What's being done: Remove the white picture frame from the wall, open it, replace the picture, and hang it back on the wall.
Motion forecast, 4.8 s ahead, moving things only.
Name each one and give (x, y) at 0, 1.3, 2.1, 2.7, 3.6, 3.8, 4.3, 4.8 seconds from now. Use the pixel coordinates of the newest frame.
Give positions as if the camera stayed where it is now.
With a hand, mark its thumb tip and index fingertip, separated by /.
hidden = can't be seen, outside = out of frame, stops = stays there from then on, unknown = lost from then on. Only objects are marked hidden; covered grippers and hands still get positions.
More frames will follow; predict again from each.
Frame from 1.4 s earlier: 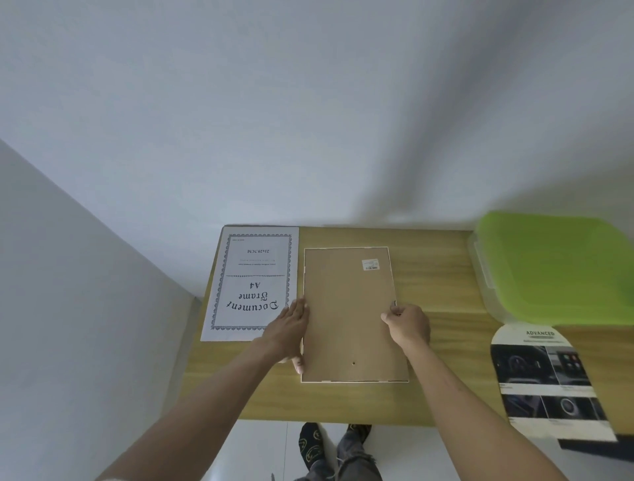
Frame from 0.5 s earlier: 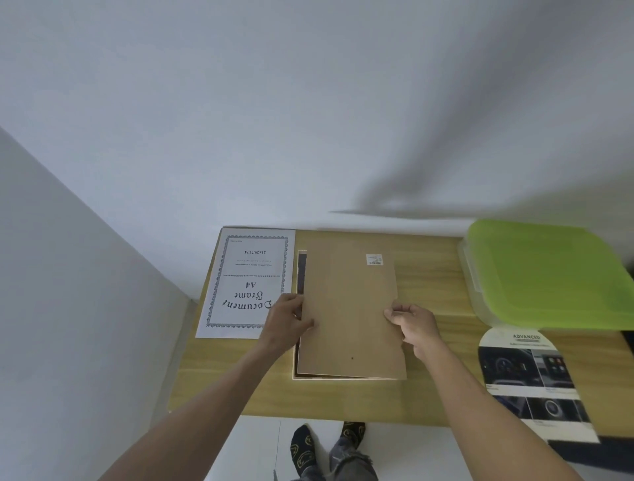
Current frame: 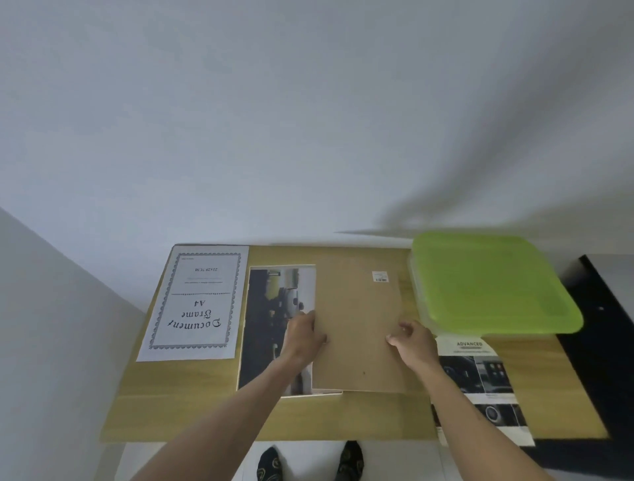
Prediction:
brown backing board: (359, 319) (379, 319) stops
car picture with person in yellow: (285, 327) (285, 327) (283, 328) (281, 326) (298, 318) (306, 331) (329, 382) (445, 398)
left hand: (325, 335)/(324, 328) (350, 349)/(348, 345) (270, 380)/(246, 321) (269, 377)/(246, 321) (257, 344)/(245, 319) (251, 348)/(256, 320) (271, 365)/(288, 339) (372, 384)/(367, 374)
right hand: (389, 337)/(399, 323) (407, 340)/(410, 327) (307, 329)/(325, 308) (299, 320)/(315, 313) (333, 323)/(332, 314) (343, 331)/(346, 319) (391, 357)/(390, 334) (512, 411)/(498, 389)

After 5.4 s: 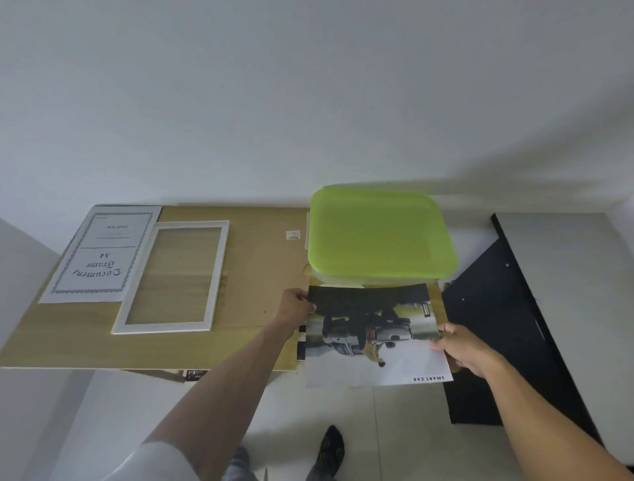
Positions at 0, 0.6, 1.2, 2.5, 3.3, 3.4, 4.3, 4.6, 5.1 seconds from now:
car picture with person in yellow: (374, 334) (373, 332) (372, 327) (352, 303) stops
Document Frame A4 sheet: (104, 252) (104, 252) (104, 252) (107, 252) (97, 250) (92, 244) (120, 203) (143, 199) (161, 215)
left hand: (312, 313)/(313, 307) (342, 347)/(338, 319) (333, 332)/(329, 308) (87, 282)/(82, 266) (50, 272)/(69, 274) (54, 266)/(63, 268) outside (49, 187)/(41, 179) (79, 218)/(77, 202)
right hand: (433, 346)/(429, 337) (391, 350)/(397, 312) (387, 335)/(394, 305) (102, 281)/(115, 257) (103, 291)/(90, 263) (98, 275)/(79, 256) (114, 152)/(122, 152) (154, 139)/(163, 135) (173, 211)/(179, 199)

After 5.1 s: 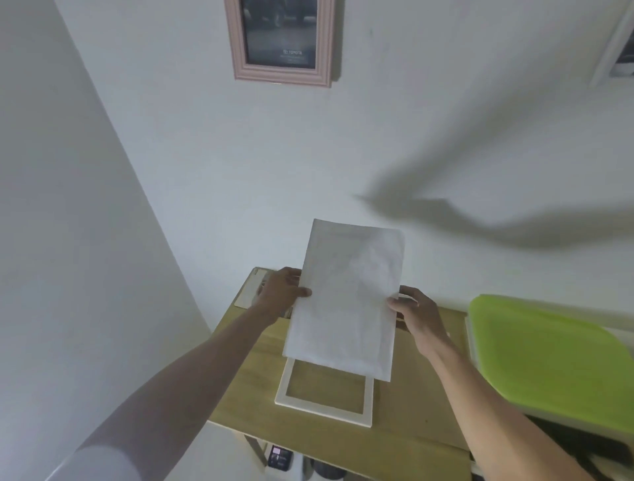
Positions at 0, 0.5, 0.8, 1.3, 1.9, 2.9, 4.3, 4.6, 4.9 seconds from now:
brown backing board: (416, 387) (416, 387) (416, 387) (416, 387) (416, 387) (416, 387) (418, 373) stops
Document Frame A4 sheet: (347, 298) (333, 343) (328, 350) (330, 352) (330, 351) (329, 349) (324, 355) stops
left hand: (311, 294)/(305, 278) (298, 340)/(298, 321) (293, 347)/(293, 329) (290, 350)/(292, 333) (298, 340)/(298, 321) (303, 379)/(305, 325) (406, 376)/(389, 362) (403, 374)/(389, 362) (396, 368)/(382, 352)
right hand: (389, 303)/(391, 293) (375, 353)/(373, 336) (373, 360)/(367, 351) (378, 371)/(372, 369) (363, 355)/(367, 339) (334, 359)/(344, 334) (449, 397)/(458, 384) (449, 399)/(460, 384) (447, 394)/(461, 379)

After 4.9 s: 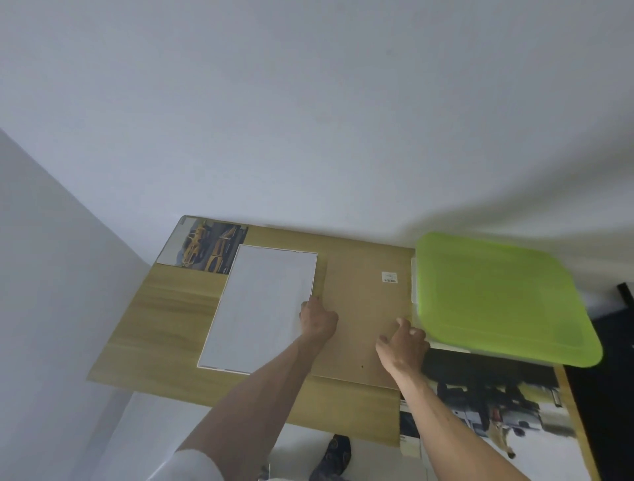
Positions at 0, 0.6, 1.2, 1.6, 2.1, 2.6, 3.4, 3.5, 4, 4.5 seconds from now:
brown backing board: (363, 319) (345, 309) (274, 295) (264, 303) (264, 311) stops
left hand: (331, 320)/(320, 302) (305, 305)/(307, 285) (225, 315)/(232, 276) (216, 328)/(220, 297) (220, 334)/(216, 314) (222, 333)/(224, 302) (225, 332)/(235, 267) (224, 333)/(237, 266) (225, 329)/(239, 262) (208, 355)/(228, 281)
right hand: (384, 339)/(401, 322) (369, 329)/(390, 310) (295, 311)/(318, 288) (285, 333)/(307, 298) (284, 340)/(307, 309) (287, 342)/(299, 329) (287, 339)/(300, 277) (287, 340)/(298, 275) (289, 339)/(295, 272) (278, 367)/(285, 295)

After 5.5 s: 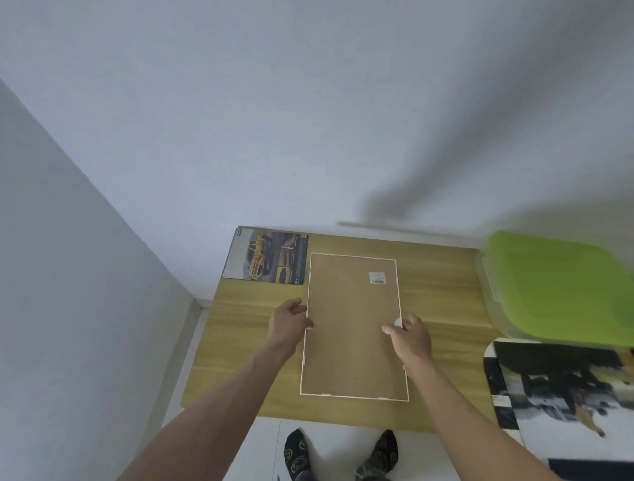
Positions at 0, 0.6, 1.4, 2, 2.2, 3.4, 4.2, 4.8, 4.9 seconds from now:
brown backing board: (354, 323) (390, 306) hidden hidden hidden hidden hidden hidden hidden
large white picture frame: (354, 324) (387, 305) (551, 278) (608, 106) (596, 33) outside outside outside outside
Document Frame A4 sheet: hidden hidden (539, 226) (598, 106) (591, 34) outside outside outside outside
left hand: (314, 328)/(303, 304) (353, 297)/(351, 292) (625, 289)/(609, 265) outside outside outside outside outside outside
right hand: (385, 329)/(399, 321) (423, 312)/(430, 295) (626, 208)/(620, 184) outside outside outside outside outside outside

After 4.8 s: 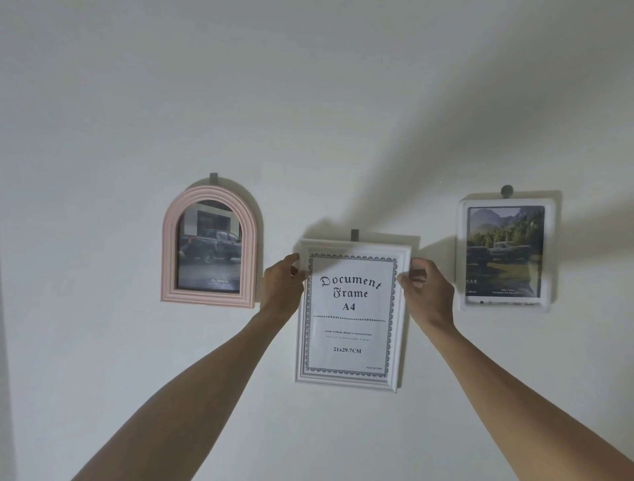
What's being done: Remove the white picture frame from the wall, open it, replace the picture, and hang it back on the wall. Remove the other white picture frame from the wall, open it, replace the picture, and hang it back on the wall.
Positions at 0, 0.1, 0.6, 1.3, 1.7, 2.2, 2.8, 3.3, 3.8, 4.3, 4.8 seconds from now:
small white frame with mountain truck photo: (505, 254) (505, 254) (505, 254) (505, 254) (504, 254) (500, 253) (402, 393) outside outside outside outside
left hand: (303, 272)/(302, 257) (304, 272)/(303, 256) (306, 271)/(295, 254) (430, 238)/(408, 210) (470, 255)/(444, 236) (462, 259)/(455, 235) (358, 393)/(354, 369) outside outside outside outside
right hand: (402, 276)/(406, 266) (402, 276)/(407, 266) (401, 278)/(414, 265) (512, 233)/(539, 213) (539, 255)/(561, 233) (545, 259)/(555, 237) (440, 399)/(449, 373) outside outside outside outside

